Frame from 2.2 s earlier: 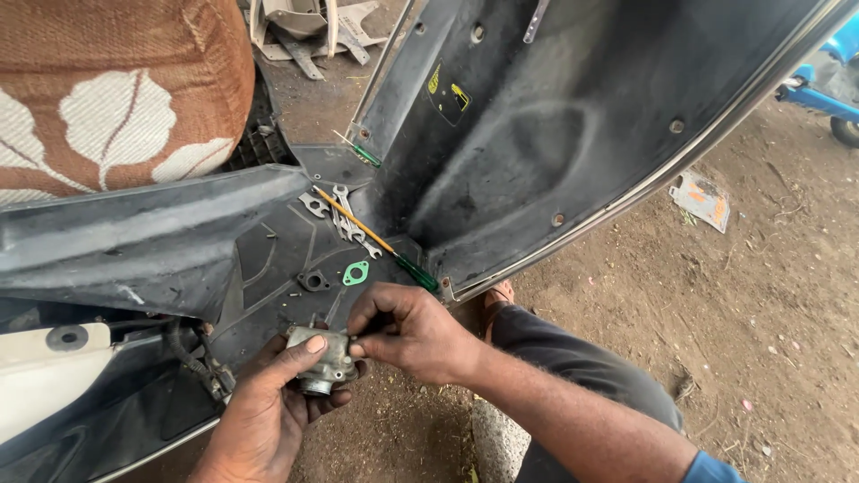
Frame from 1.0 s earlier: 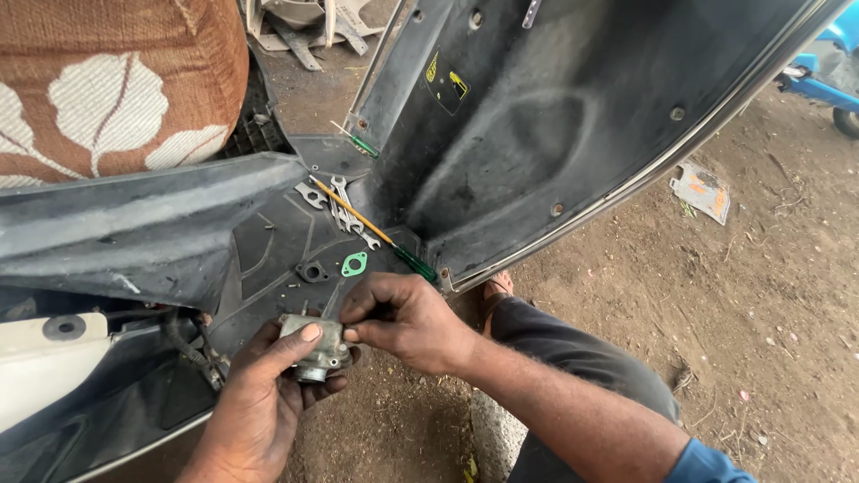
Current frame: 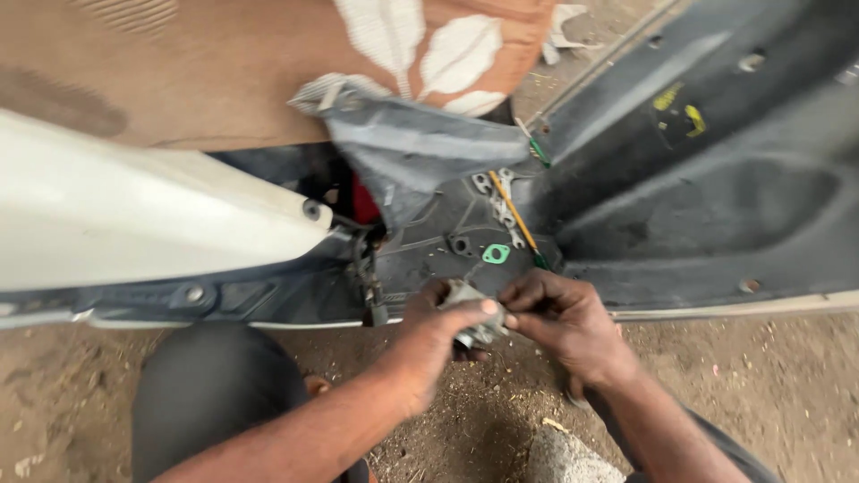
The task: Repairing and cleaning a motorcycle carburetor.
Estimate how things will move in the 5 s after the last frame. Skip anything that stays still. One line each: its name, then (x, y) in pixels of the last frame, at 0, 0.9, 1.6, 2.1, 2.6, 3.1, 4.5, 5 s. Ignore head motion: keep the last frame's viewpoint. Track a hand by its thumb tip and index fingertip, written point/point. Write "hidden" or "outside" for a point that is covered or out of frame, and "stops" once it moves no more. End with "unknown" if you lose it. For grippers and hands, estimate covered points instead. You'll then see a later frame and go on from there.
grey metal carburetor: (472, 317) (500, 351) (483, 323) (477, 320) (470, 322) (485, 326) (483, 369) (491, 368)
small metal screw: hidden hidden (529, 347) (503, 336) hidden hidden hidden hidden
left hand: (491, 304)/(477, 294) (522, 357)/(501, 337) (455, 308)/(485, 306) (452, 301)/(480, 304) (464, 295)/(473, 304) (487, 310)/(482, 309) (499, 370)/(478, 349) unknown
right hand: (516, 319)/(515, 310) (457, 241)/(460, 235) (542, 359)/(536, 338) (513, 342)/(510, 332) (502, 355)/(495, 337) (599, 417)/(590, 396) (432, 227)/(431, 218) (560, 321)/(553, 306)

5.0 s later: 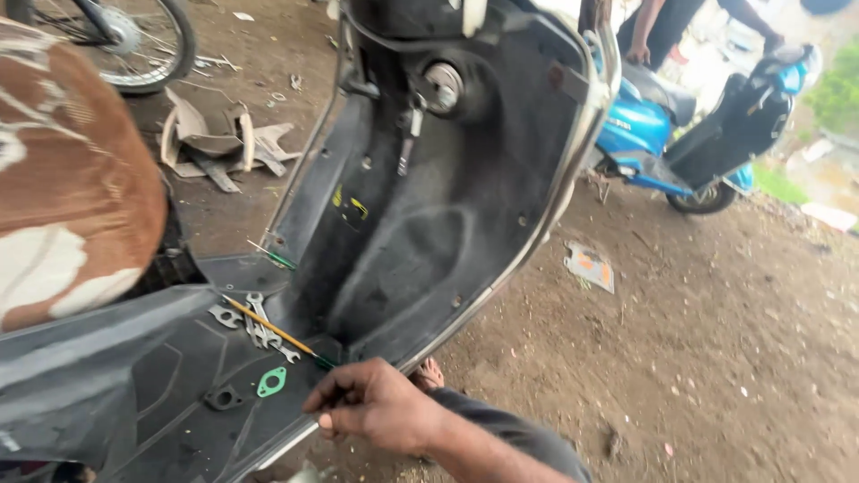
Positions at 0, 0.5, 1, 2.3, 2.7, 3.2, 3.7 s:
right hand: (316, 430)/(306, 419) outside/(297, 481) (307, 464)/(306, 459) outside/(286, 476) outside/(294, 475) outside/(290, 476) (297, 365)/(308, 348)

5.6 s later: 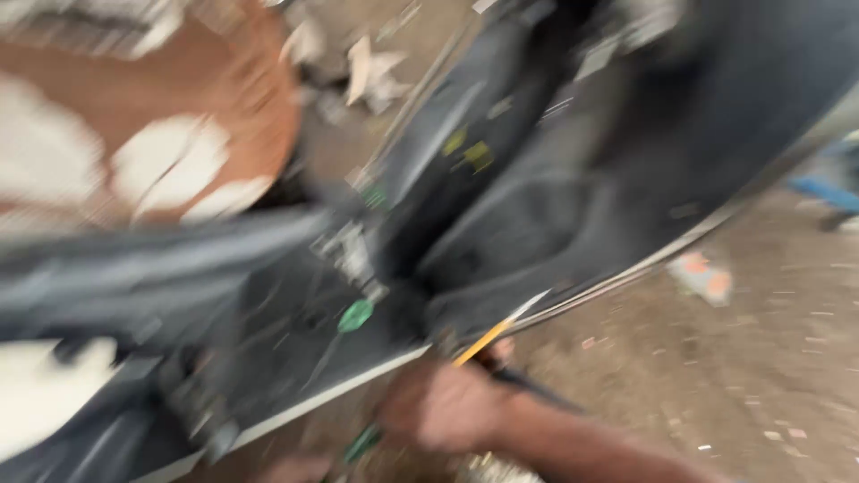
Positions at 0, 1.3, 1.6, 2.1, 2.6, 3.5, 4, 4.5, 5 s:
grey metal carburetor: hidden outside outside (326, 481) (333, 462) (329, 446) (329, 449) stops
long screwdriver with yellow shaft and green handle: (454, 365) (471, 325) (441, 346) (402, 323) (446, 295) (431, 378) (448, 375) (427, 367) (422, 358)
right hand: (404, 430)/(397, 417) (570, 238)/(532, 253) (563, 235)/(527, 274) (466, 269)/(487, 237) (465, 293)/(447, 282) (440, 363)/(447, 343) (436, 369)/(447, 340) (418, 376)/(416, 341) (404, 383)/(398, 327)

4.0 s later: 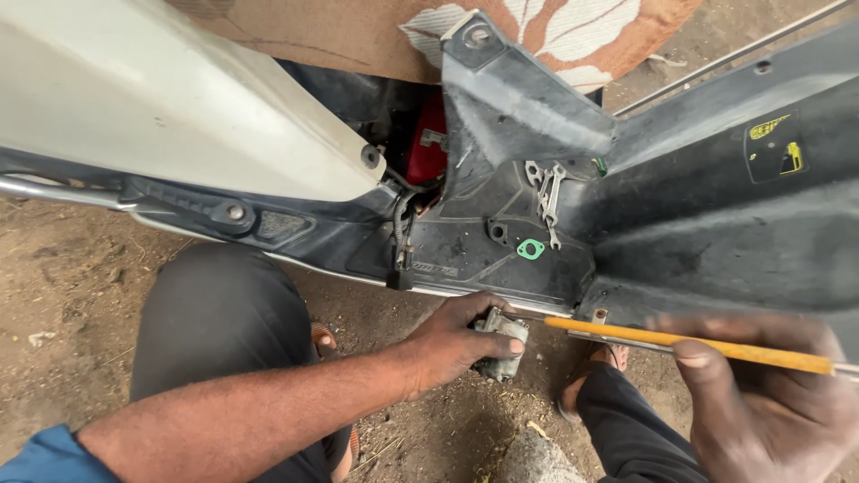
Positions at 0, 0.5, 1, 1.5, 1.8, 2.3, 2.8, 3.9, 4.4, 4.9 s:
long screwdriver with yellow shaft and green handle: (758, 354) (752, 334) (743, 322) (741, 335) (755, 334) (763, 336) (759, 332) (749, 339) (750, 352) (774, 320)
left hand: (520, 348)/(515, 328) (522, 349)/(515, 333) (522, 351)/(511, 335) (522, 352)/(513, 336) (516, 339)/(511, 321) (510, 332)/(507, 311) (513, 339)/(508, 317) (515, 339)/(505, 322) (518, 344)/(509, 324) (526, 348)/(517, 330)
right hand: (690, 340)/(731, 322) (671, 336)/(700, 303) (652, 333)/(674, 280) (638, 335)/(662, 299) (664, 329)/(697, 303) (661, 330)/(694, 303) (640, 330)/(670, 304) (637, 335)/(663, 304) (630, 342)/(648, 309) (643, 318)/(653, 306)

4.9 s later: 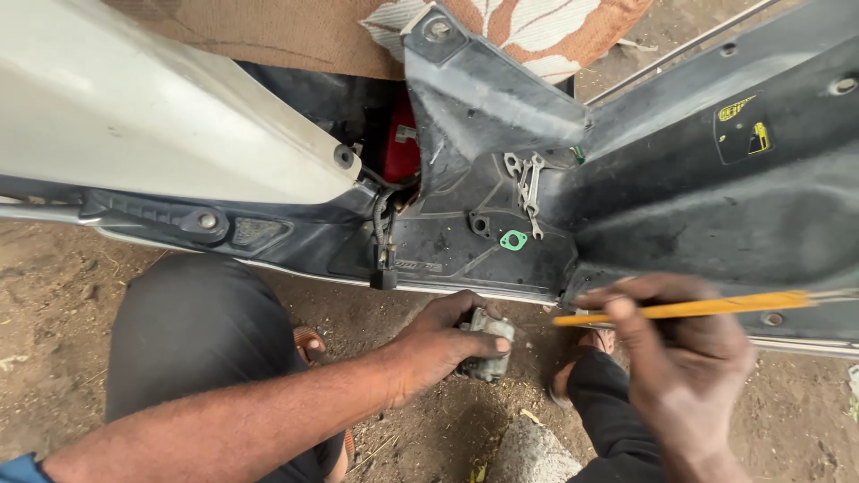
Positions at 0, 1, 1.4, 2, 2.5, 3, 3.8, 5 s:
long screwdriver with yellow shaft and green handle: (745, 303) (571, 276) (758, 340) (743, 338) (740, 347) (735, 338) (724, 332) (714, 322)
left hand: (507, 344)/(499, 326) (504, 357)/(494, 308) (511, 362)/(499, 311) (511, 358)/(501, 318) (512, 359)/(500, 320) (514, 370)/(499, 327) (512, 368)/(494, 325) (509, 367)/(490, 321)
right hand: (619, 308)/(628, 296) (568, 336)/(562, 303) (717, 337)/(754, 315) (656, 335)/(698, 316) (654, 339)/(697, 312) (623, 335)/(656, 302) (609, 338)/(627, 302) (589, 335)/(622, 284)

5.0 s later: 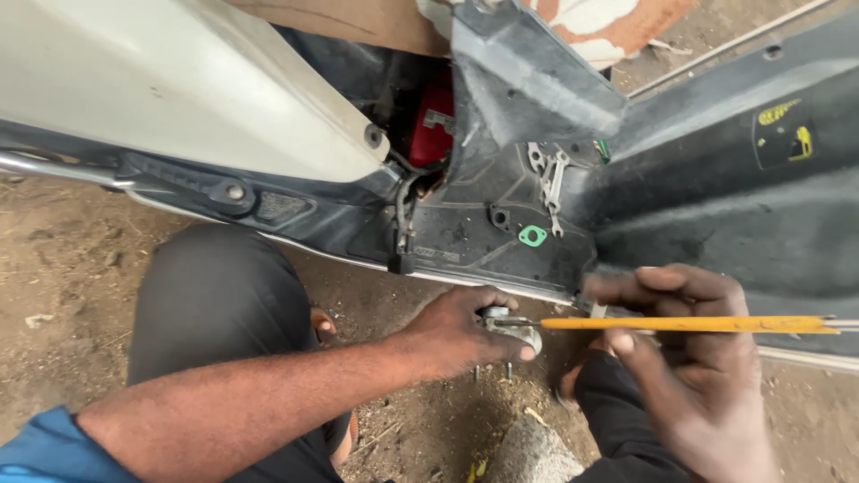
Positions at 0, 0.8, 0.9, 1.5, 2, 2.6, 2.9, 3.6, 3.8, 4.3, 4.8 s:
grey metal carburetor: (510, 334) (500, 328) (501, 327) (503, 324) (503, 328) (503, 331) (505, 330) (501, 331) (503, 322) (538, 311) (471, 331)
long screwdriver with yellow shaft and green handle: (752, 325) (739, 344) (744, 333) (737, 329) (742, 339) (738, 326) (749, 338) (715, 326) (765, 328) (616, 302) (560, 308)
left hand: (531, 357)/(512, 312) (521, 341)/(504, 310) (522, 339)/(505, 308) (521, 324)/(506, 305) (519, 331)/(506, 308) (521, 335)/(506, 311) (523, 335)/(507, 311) (516, 342)/(504, 315) (522, 344)/(507, 307) (537, 355)/(536, 258) (483, 283)/(488, 283)
right hand: (618, 331)/(656, 281) (678, 343)/(717, 308) (659, 343)/(693, 310) (625, 340)/(653, 308) (614, 351)/(636, 307) (609, 350)/(624, 297) (607, 361)/(617, 301) (584, 346)/(590, 324) (629, 327)/(639, 307) (574, 319)/(555, 294) (533, 354)/(536, 316)

